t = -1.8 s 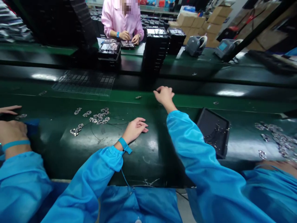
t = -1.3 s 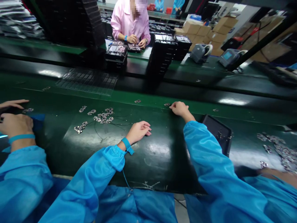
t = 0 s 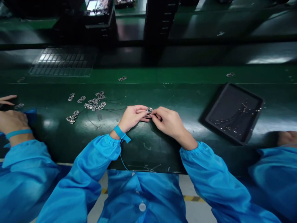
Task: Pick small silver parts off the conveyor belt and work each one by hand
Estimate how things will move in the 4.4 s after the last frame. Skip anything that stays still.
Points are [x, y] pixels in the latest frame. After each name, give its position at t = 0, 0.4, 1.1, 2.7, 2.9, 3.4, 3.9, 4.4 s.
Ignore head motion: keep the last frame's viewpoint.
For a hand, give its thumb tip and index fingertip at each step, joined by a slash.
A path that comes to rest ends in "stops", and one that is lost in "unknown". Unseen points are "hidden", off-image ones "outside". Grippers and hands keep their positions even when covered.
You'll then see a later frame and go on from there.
small silver part: [149, 111] [149, 111] [149, 113] [150, 114] [151, 113] [150, 70] [125, 79] [125, 79]
small silver part: [230, 75] [230, 75] [230, 75] [230, 75] [230, 75] [230, 75] [230, 75] [148, 90]
left hand: [151, 111]/[150, 110] [150, 113]/[149, 111] [151, 115]/[150, 113] [153, 116]/[152, 114] [152, 116]/[152, 113] [147, 113]/[147, 106] [147, 115]/[149, 111] [142, 104]/[148, 109]
right hand: [154, 116]/[152, 117] [155, 115]/[153, 116] [154, 116]/[153, 117] [154, 113]/[154, 115] [155, 113]/[154, 115] [159, 72]/[160, 73] [198, 78]/[199, 81] [162, 89]/[164, 90]

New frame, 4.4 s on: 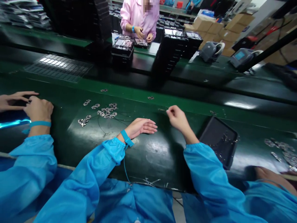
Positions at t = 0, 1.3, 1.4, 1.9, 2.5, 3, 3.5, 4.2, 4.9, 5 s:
small silver part: [161, 110] [160, 126] stops
left hand: [151, 120]/[155, 124] [159, 130]/[157, 127] [159, 130]/[157, 128] [160, 132]/[158, 130] stops
right hand: [168, 111]/[169, 112] [162, 130]/[161, 131] stops

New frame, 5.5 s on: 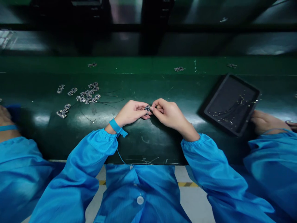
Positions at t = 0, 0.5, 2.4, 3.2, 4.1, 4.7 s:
small silver part: [148, 108] [150, 108] [120, 61] stops
small silver part: [179, 69] [179, 69] [159, 68] [144, 105] [148, 106] [147, 106]
left hand: [151, 112]/[153, 111] [151, 112]/[153, 111] [148, 108]/[147, 106] [148, 108]/[148, 104] [151, 109]/[150, 105] [151, 110]/[150, 106]
right hand: [152, 109]/[153, 110] [152, 108]/[152, 109] [165, 66]/[166, 68] [152, 108]/[151, 109] stops

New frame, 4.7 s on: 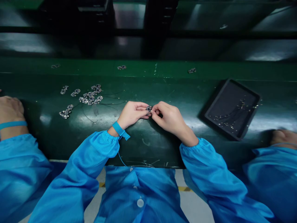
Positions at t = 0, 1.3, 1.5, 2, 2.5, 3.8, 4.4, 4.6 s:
small silver part: [149, 109] [149, 109] [149, 109] [150, 110] [151, 110] [118, 61] stops
small silver part: [192, 71] [192, 71] [192, 71] [192, 71] [192, 71] [192, 71] [151, 75] [140, 97]
left hand: [153, 112]/[151, 109] [153, 112]/[152, 109] [153, 112]/[152, 109] [153, 113]/[153, 110] [154, 114]/[153, 111] [149, 111]/[149, 108] [148, 106]/[147, 101] [148, 104]/[143, 91]
right hand: [154, 112]/[153, 114] [154, 111]/[154, 113] [155, 112]/[155, 113] [155, 111]/[155, 112] [155, 111]/[154, 112] [159, 74]/[164, 73] [159, 76]/[161, 81] [152, 95]/[154, 98]

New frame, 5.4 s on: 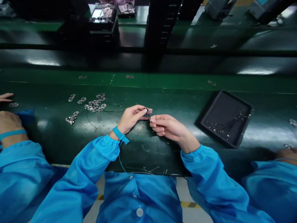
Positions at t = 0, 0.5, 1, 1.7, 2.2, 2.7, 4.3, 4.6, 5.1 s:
small silver part: [148, 112] [148, 114] [150, 115] [150, 115] [150, 116] [149, 116] [147, 110] [144, 81] [133, 78]
left hand: [148, 110]/[149, 110] [150, 115]/[149, 111] [151, 118]/[151, 114] [151, 118]/[151, 115] [151, 119]/[151, 116] [151, 119]/[151, 116] [150, 119]/[150, 109] [148, 115]/[148, 111] [148, 118]/[149, 115]
right hand: [152, 121]/[153, 122] [153, 116]/[153, 117] [154, 118]/[153, 119] [153, 118]/[153, 119] [153, 118]/[153, 118] [154, 118]/[154, 118] [152, 107]/[152, 109] [149, 79]/[151, 85] [173, 86]/[176, 88]

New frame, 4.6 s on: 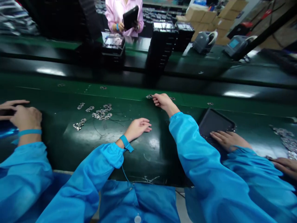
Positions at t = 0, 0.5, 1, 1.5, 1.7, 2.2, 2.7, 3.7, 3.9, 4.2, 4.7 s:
small silver part: [149, 97] [141, 94] stops
small silver part: [173, 98] [173, 98] [150, 119] [151, 123] [152, 124] [151, 125] stops
left hand: [150, 125]/[150, 121] [150, 127]/[150, 125] [146, 116]/[151, 124] [153, 126]/[152, 121] [155, 127]/[154, 124] [154, 127]/[153, 124] [154, 129]/[154, 126] [153, 130]/[155, 128] stops
right hand: [151, 94]/[153, 99] [171, 101]/[173, 103] [154, 119]/[157, 120] [159, 126]/[159, 126] [158, 128]/[157, 127] [158, 128]/[156, 128] [157, 129]/[155, 130] [157, 129]/[156, 129] [157, 129]/[157, 129] [157, 128]/[157, 128] [156, 127]/[156, 126]

